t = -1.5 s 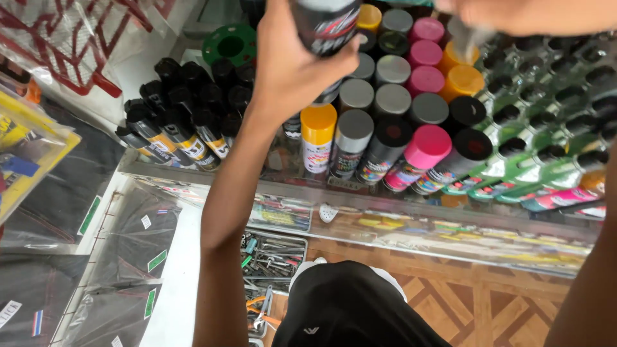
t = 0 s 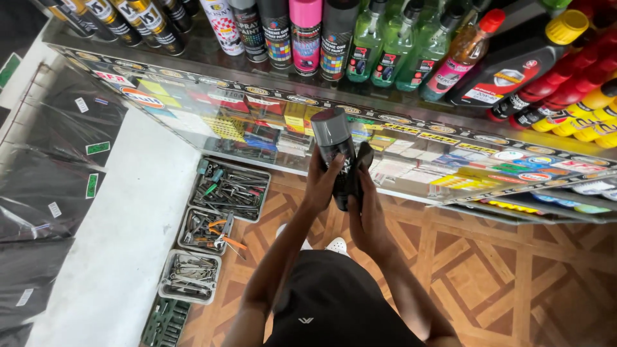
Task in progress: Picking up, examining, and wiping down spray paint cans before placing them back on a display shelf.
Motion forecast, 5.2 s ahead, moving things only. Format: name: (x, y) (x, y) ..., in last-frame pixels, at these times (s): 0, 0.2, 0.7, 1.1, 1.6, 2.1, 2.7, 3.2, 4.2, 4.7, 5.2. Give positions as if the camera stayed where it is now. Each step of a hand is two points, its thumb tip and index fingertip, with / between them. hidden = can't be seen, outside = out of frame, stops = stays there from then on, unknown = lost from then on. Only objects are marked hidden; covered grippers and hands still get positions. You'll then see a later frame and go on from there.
black spray paint can with gray cap: (338, 157) (337, 161) (304, 150) (287, 156) (265, 165) (261, 170) (287, 162) (327, 166) (329, 156) stops
dark wiping cloth: (363, 166) (352, 151) (316, 161) (297, 179) (272, 191) (267, 198) (298, 171) (341, 163) (345, 155) (337, 152) (342, 154)
left hand: (345, 156)/(339, 135) (338, 157)/(337, 143) (308, 149)/(302, 131) (293, 155)/(293, 138) (277, 173)/(274, 157) (253, 171)/(263, 157) (284, 166)/(287, 146) (326, 174)/(319, 148) (327, 164)/(327, 142) (318, 163)/(320, 146) (320, 166)/(324, 150)
right hand: (353, 193)/(358, 166) (346, 176)/(354, 138) (295, 184)/(317, 130) (276, 206)/(309, 151) (254, 211)/(283, 163) (236, 219)/(277, 169) (272, 200)/(303, 142) (310, 200)/(345, 143) (314, 192)/(346, 134) (311, 193)/(337, 137) (317, 195)/(342, 134)

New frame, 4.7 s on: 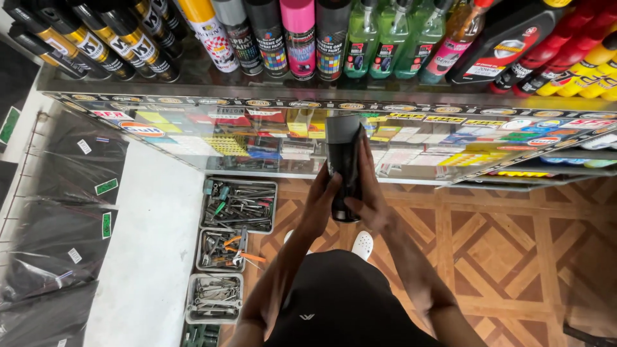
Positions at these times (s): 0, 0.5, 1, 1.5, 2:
black spray paint can with gray cap: (344, 168) (348, 168) (346, 166) (343, 162) (332, 159)
dark wiping cloth: (359, 159) (365, 161) (361, 171) (355, 180) (342, 199)
left hand: (339, 172)/(336, 155) (341, 176)/(342, 158) (340, 179)/(337, 159) (345, 184)/(333, 159) (329, 174)/(331, 157)
right hand: (338, 205)/(356, 144) (346, 207)/(362, 141) (347, 203)/(369, 145) (340, 216)/(361, 158) (336, 234)/(346, 178)

